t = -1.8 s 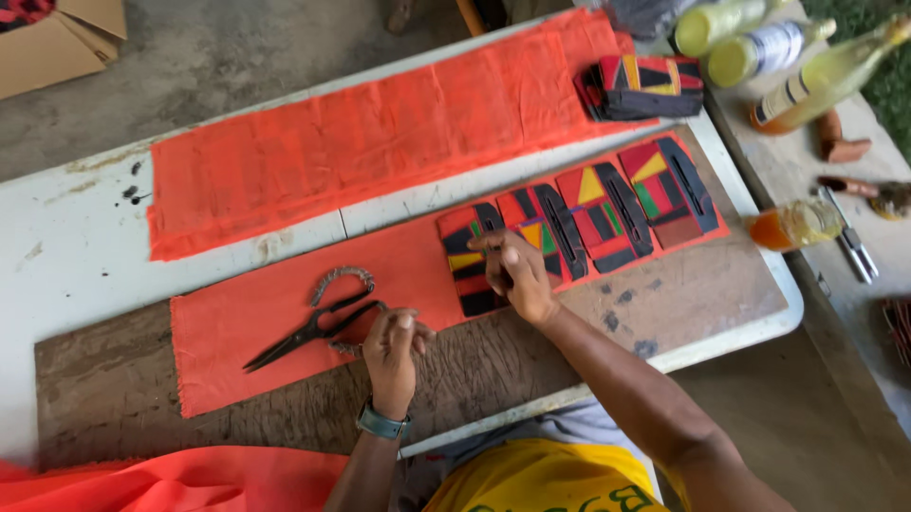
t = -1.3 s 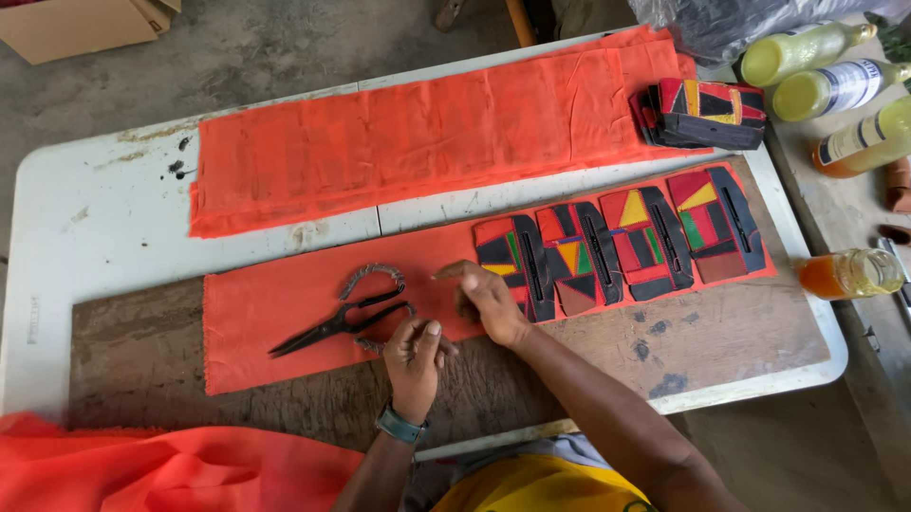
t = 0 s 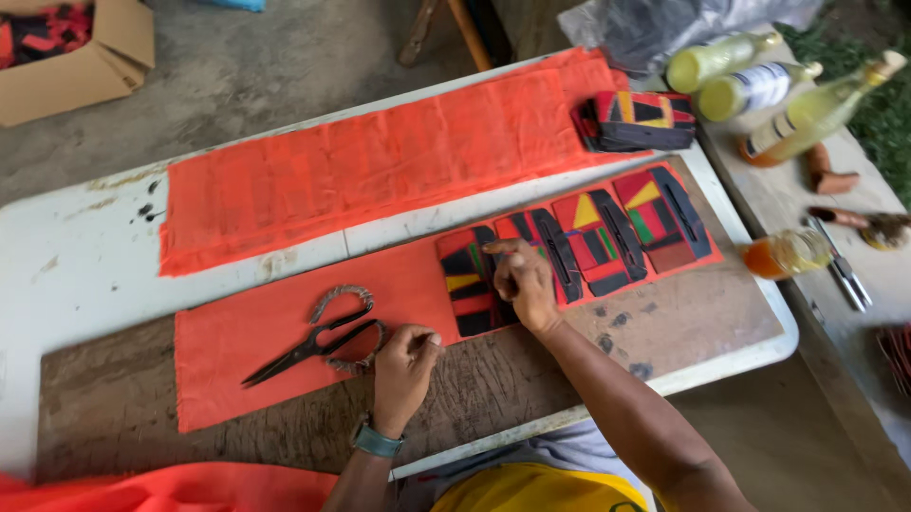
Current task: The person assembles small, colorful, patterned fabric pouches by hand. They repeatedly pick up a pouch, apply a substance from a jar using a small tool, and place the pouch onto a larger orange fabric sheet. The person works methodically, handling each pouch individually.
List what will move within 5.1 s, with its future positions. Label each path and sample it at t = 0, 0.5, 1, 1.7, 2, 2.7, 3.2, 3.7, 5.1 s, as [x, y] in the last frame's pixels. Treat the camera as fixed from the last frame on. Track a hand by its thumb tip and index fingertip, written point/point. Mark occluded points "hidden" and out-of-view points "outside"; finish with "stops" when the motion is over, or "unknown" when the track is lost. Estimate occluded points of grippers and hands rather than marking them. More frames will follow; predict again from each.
patchwork pouch with yellow and orange stripes: [643, 114] [656, 105] [615, 161] [628, 245] [685, 281] [727, 316] [709, 294] [710, 296] [707, 301]
patchwork pouch with a silver patch: hidden hidden [634, 139] [612, 142] stops
left hand: [437, 336]/[436, 333] [537, 280]/[497, 232] [520, 277]/[470, 229] [602, 256]/[584, 222] [656, 281]/[642, 262] [669, 314]/[663, 284] [666, 290]/[682, 277] [670, 295]/[683, 277] [681, 310]/[684, 286]
right hand: [519, 250]/[491, 250] [598, 143]/[632, 78] [596, 191]/[617, 147] [759, 268]/[799, 229] [740, 267]/[773, 227] [892, 309]/outside [788, 384]/[766, 314] [737, 376]/[742, 309] [829, 255]/[819, 214]

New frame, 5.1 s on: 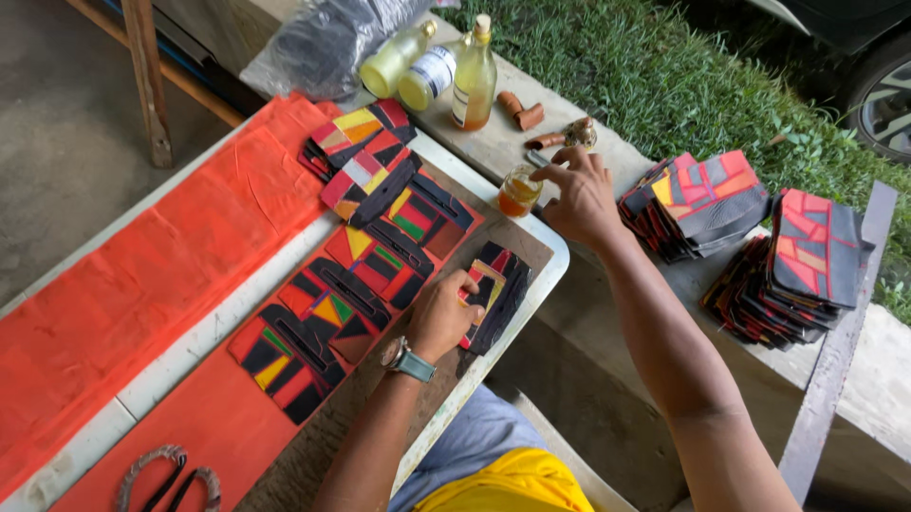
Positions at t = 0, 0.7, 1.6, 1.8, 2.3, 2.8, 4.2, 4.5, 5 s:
patchwork pouch with yellow and orange stripes: [492, 294] [494, 289] [496, 291] [497, 290] [498, 288] [466, 267] [476, 267] [479, 271] [492, 277]
left hand: [483, 310]/[475, 288] [483, 309]/[484, 281] [479, 305]/[485, 278] [480, 305]/[485, 277] [483, 306]/[488, 279] [463, 303]/[440, 273] [475, 297]/[484, 280] [489, 297]/[482, 284] [485, 310]/[482, 274]
right hand: [559, 207]/[535, 180] [558, 207]/[517, 186] [543, 382]/[508, 316] [535, 394]/[502, 319] [549, 325]/[534, 281] [558, 206]/[537, 177] [545, 348]/[509, 285] [534, 315]/[516, 281] [520, 230]/[510, 198]

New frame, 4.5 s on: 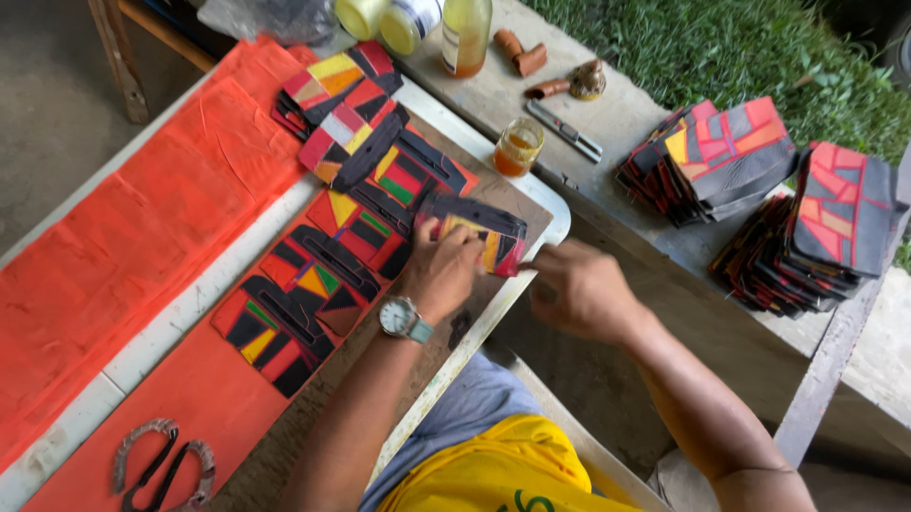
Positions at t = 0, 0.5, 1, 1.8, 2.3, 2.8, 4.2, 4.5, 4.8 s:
patchwork pouch with yellow and orange stripes: [477, 236] [491, 243] [489, 249] [492, 255] [492, 251] [462, 242] [455, 265] [432, 286] [362, 307]
black scissors with wrapped handles: [155, 481] [155, 481] [155, 481] [155, 481] [155, 481] [155, 481] [155, 481] [155, 481] outside
left hand: [488, 265]/[480, 250] [483, 279]/[480, 240] [469, 273]/[479, 238] [476, 276]/[477, 232] [479, 266]/[465, 218] [462, 255]/[445, 238] [456, 267]/[449, 247] [287, 375]/[195, 369] [222, 455]/[138, 457]
right hand: [536, 287]/[517, 250] [523, 190]/[513, 154] [570, 303]/[541, 213] [526, 366]/[488, 291] [526, 268]/[524, 248] [528, 175]/[531, 151] [500, 320]/[483, 269] [471, 299]/[483, 217] [398, 316]/[407, 213]

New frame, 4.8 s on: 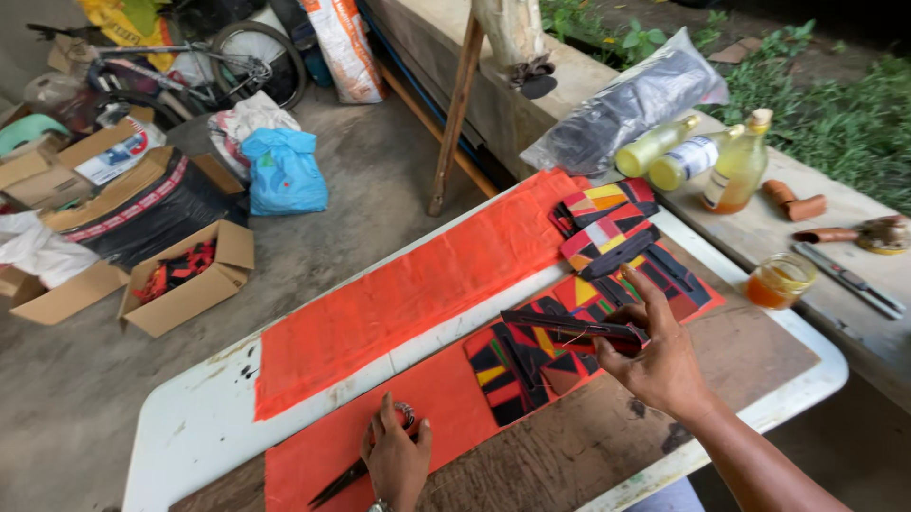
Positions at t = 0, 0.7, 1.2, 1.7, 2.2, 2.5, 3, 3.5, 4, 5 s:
patchwork pouch with yellow and orange stripes: [572, 330] [388, 409] [420, 389] [427, 396] stops
black scissors with wrapped handles: [363, 462] [309, 477] stops
left hand: [424, 419]/[381, 393] [386, 410]/[362, 392] [414, 388]/[387, 371] [419, 388]/[387, 377] [432, 397]/[388, 373] [426, 400]/[392, 376] [436, 424]/[381, 383] [432, 421]/[373, 391] [355, 433]/[331, 421] [315, 459]/[320, 436]
right hand: [600, 344]/[630, 268] [467, 429]/[474, 335] [503, 354]/[518, 302] [480, 371]/[500, 306] [461, 404]/[469, 321] [461, 405]/[467, 325] [424, 363]/[420, 333] [381, 309]/[371, 311] [361, 346]/[357, 350] [440, 378]/[426, 373]

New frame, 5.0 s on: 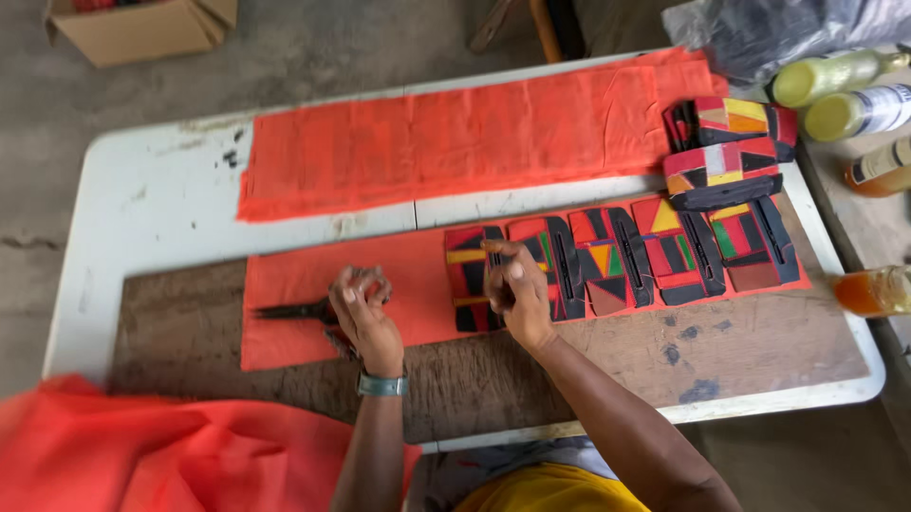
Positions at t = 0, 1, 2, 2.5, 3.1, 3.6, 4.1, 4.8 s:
left hand: [345, 286]/[350, 263] [359, 274]/[367, 251] [326, 283]/[343, 254] [332, 292]/[347, 262] [340, 278]/[365, 254] [363, 264]/[370, 255] [352, 271]/[371, 257] [445, 277]/[415, 231]
right hand: [517, 252]/[489, 239] [466, 150]/[440, 164] [431, 259]/[417, 255] [532, 265]/[495, 258] [516, 177]/[483, 182] [453, 137]/[446, 165] [443, 252]/[421, 246] [702, 295]/[731, 255]

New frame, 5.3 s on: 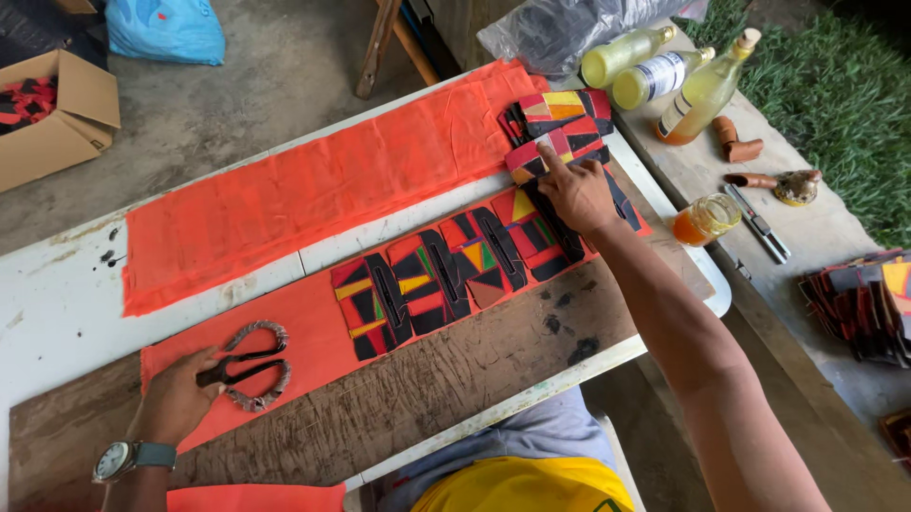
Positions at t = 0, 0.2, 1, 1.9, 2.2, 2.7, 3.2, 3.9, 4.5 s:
patchwork pouch with a silver patch: [558, 151] [559, 214] [572, 264] [612, 236] [608, 246] [616, 270] stops
black scissors with wrapped handles: [221, 373] [216, 378] [406, 232] [420, 225] stops
left hand: [223, 388]/[219, 346] [220, 390]/[198, 365] [408, 249]/[393, 224] [591, 251]/[570, 231] [613, 266]/[599, 213] [601, 279]/[611, 249] [600, 289]/[617, 282] [612, 300]/[628, 243] [614, 299]/[608, 237]
right hand: [541, 186]/[543, 140] [571, 209]/[577, 175] [721, 217]/[705, 190] [687, 260]/[762, 212] [637, 273]/[701, 219] [684, 298]/[748, 260] [669, 291]/[708, 242] [673, 322]/[663, 284] [694, 311]/[679, 294]

